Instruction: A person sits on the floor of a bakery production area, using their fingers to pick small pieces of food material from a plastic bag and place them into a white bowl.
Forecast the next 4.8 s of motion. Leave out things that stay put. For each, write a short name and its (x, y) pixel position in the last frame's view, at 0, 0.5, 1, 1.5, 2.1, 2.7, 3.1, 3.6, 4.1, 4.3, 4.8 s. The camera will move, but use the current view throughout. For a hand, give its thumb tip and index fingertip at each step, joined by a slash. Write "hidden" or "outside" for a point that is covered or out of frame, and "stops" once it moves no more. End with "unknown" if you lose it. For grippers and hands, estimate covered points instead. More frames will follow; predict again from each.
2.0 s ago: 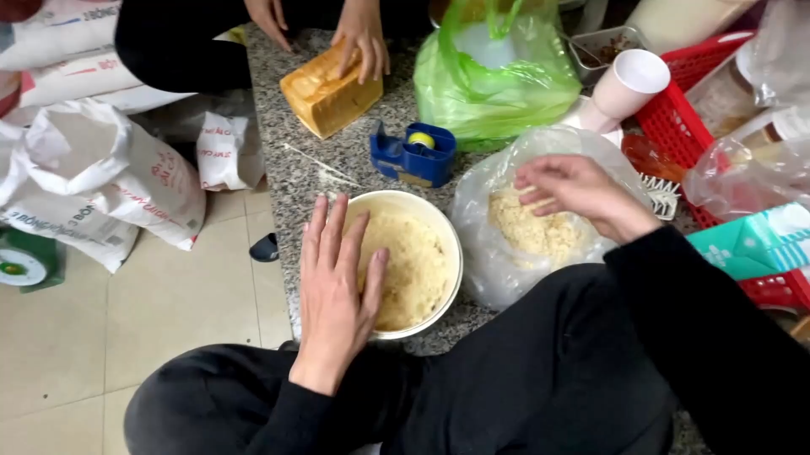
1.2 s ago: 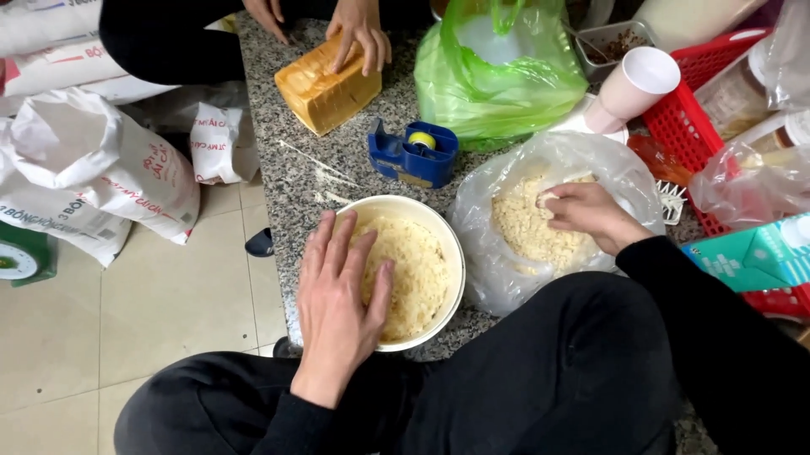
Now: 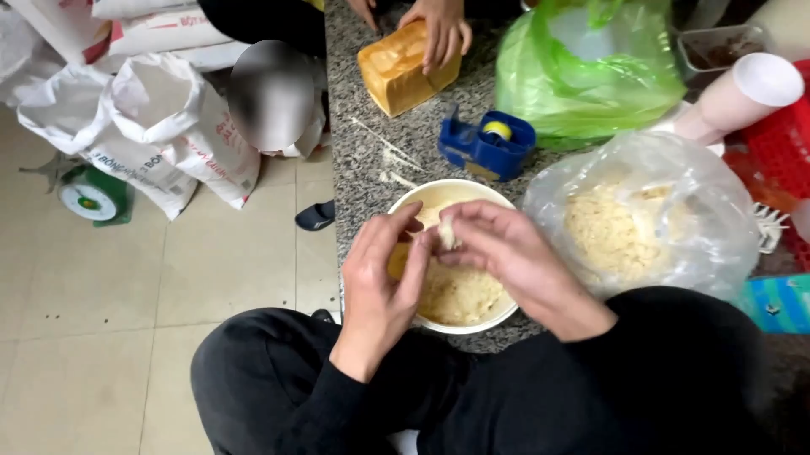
small clump of pale shredded food: (447, 235) (450, 240) (450, 244) (463, 242) (465, 239) (442, 248) (443, 249) (458, 253) (469, 245) (467, 247) (465, 240)
left hand: (428, 236)/(423, 204) (410, 231)/(413, 233) (408, 232)/(413, 232) (427, 242)/(430, 246) (416, 236)/(420, 244) (431, 247)/(434, 250) (434, 253)/(434, 255) (435, 253)/(433, 259) (428, 251)/(428, 253) (434, 250)/(432, 255) (416, 243)/(423, 250)
right hand: (456, 223)/(443, 213) (457, 235)/(440, 219) (456, 244)/(440, 233) (447, 248)/(438, 247) (453, 239)/(443, 247) (450, 252)/(439, 264) (449, 253)/(441, 268) (448, 259)/(442, 270) (451, 254)/(445, 257) (446, 252)/(440, 261) (460, 236)/(452, 248)

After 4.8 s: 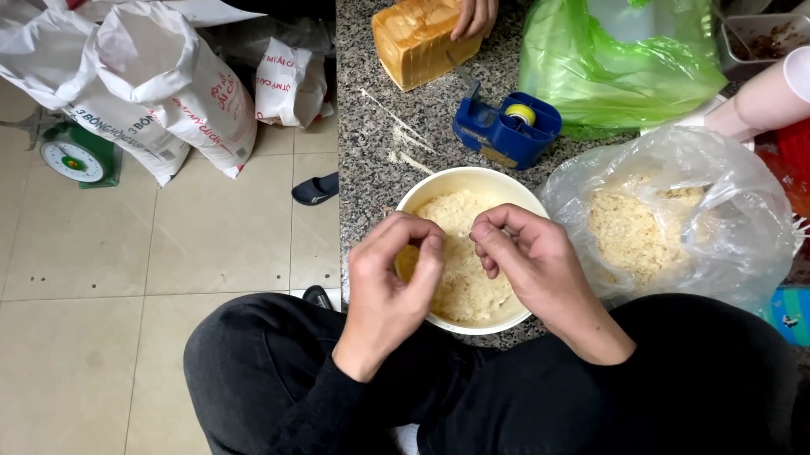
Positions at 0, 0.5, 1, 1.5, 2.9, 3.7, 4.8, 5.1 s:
small clump of pale shredded food: (486, 236) (465, 240) (493, 241) (494, 248) (497, 239) (470, 238) (463, 233) (460, 234)
left hand: (436, 238)/(443, 247) (452, 246)/(454, 247) (452, 245)/(453, 248) (460, 249)/(457, 256) (452, 244)/(456, 246) (453, 249)/(448, 239) (430, 225)/(437, 227) (437, 233)/(442, 237)
right hand: (481, 231)/(471, 243) (473, 236)/(462, 241) (464, 245)/(457, 244) (463, 250)/(465, 254) (470, 239)/(461, 246) (468, 252)/(455, 218) (475, 233)/(462, 246) (471, 232)/(460, 251)

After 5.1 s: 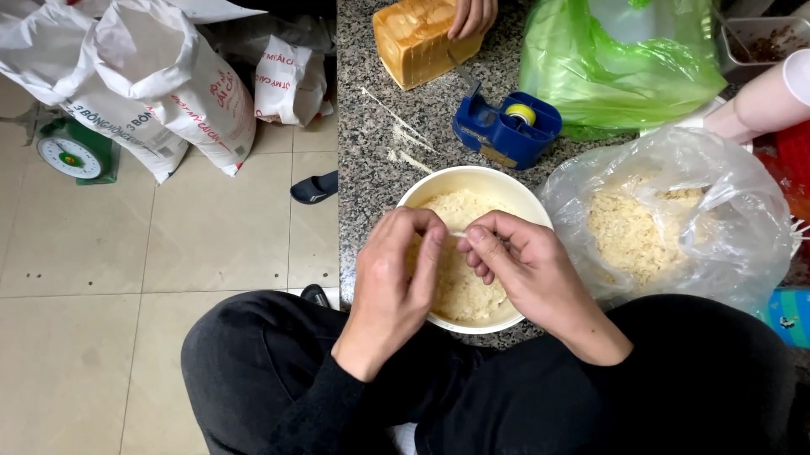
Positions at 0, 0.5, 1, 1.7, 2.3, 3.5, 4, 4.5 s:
small clump of pale shredded food: (461, 234) (462, 235) (459, 235) (499, 236) (486, 241) (428, 279) (451, 250) (471, 248)
left hand: (437, 232)/(443, 236) (443, 234)/(444, 240) (444, 235)/(445, 241) (406, 218)/(415, 228) (455, 238)/(452, 227) (411, 273)/(415, 277) (432, 255)/(430, 231) (429, 248)/(431, 244)
right hand: (472, 232)/(460, 251) (479, 227)/(467, 252) (474, 231)/(460, 248) (476, 235)/(471, 240) (499, 220)/(462, 202) (431, 272)/(409, 250) (466, 241)/(441, 220) (473, 256)/(451, 234)

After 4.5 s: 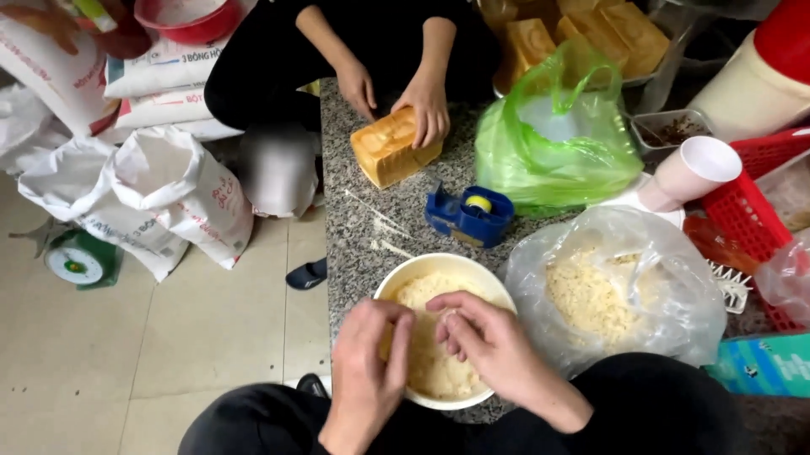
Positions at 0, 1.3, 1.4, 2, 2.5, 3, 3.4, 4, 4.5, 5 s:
small clump of pale shredded food: (448, 321) (442, 316) (441, 316) (442, 322) (433, 315) (461, 310) (468, 312) (461, 318) (448, 312) (460, 298)
left hand: (406, 326)/(408, 322) (433, 321)/(431, 325) (432, 319)/(431, 325) (436, 322)/(434, 325) (417, 313)/(419, 319) (412, 309)/(417, 320) (405, 306)/(411, 312) (422, 312)/(422, 319) (432, 323)/(429, 314) (402, 300)/(406, 311)
right hand: (450, 328)/(429, 309) (447, 326)/(423, 288) (446, 325)/(420, 291) (447, 331)/(419, 285) (445, 323)/(431, 313) (449, 315)/(442, 314) (448, 316)/(439, 318) (469, 284)/(433, 285) (445, 325)/(429, 307) (455, 304)/(442, 301)

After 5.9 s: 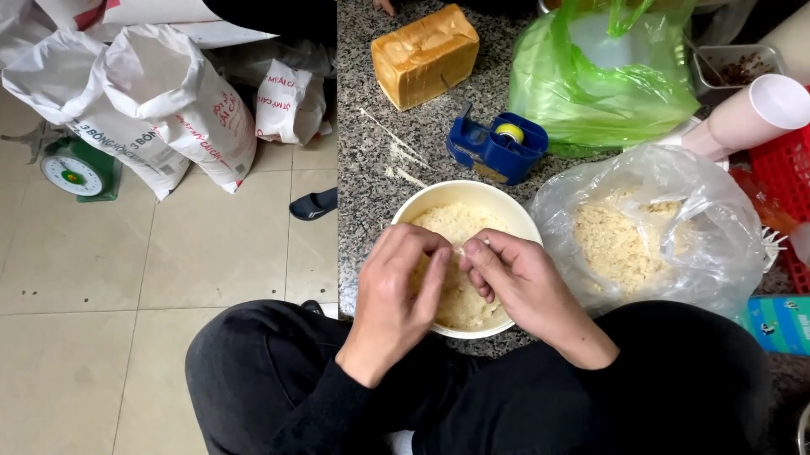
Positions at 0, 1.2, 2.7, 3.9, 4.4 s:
small clump of pale shredded food: (461, 250) (475, 257) (490, 247) (489, 244) (487, 254)
left hand: (446, 252)/(446, 252) (448, 252)/(446, 258) (418, 241)/(418, 248) (420, 240)/(425, 248) (438, 250)/(439, 259)
right hand: (473, 243)/(462, 272) (461, 263)/(452, 264) (471, 251)/(462, 249) (470, 247)/(463, 250) (459, 257)/(453, 250)

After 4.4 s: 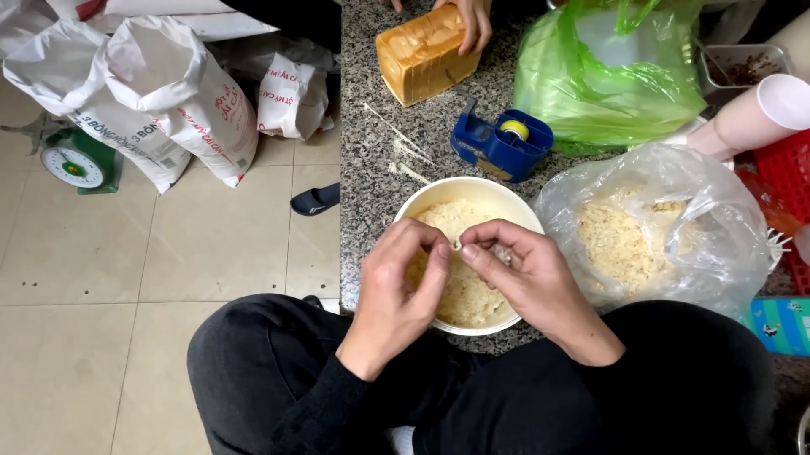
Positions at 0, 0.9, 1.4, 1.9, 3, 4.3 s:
small clump of pale shredded food: (494, 252) (498, 253) (525, 239) (482, 248) (462, 239) (474, 237)
left hand: (444, 247)/(445, 256) (459, 256)/(453, 260) (427, 234)/(428, 241) (476, 270)/(466, 247) (445, 238)/(445, 238) (426, 232)/(433, 231)
right hand: (465, 254)/(458, 247) (468, 251)/(463, 250) (487, 231)/(486, 229) (507, 218)/(467, 194) (469, 253)/(462, 250) (476, 248)/(472, 244)

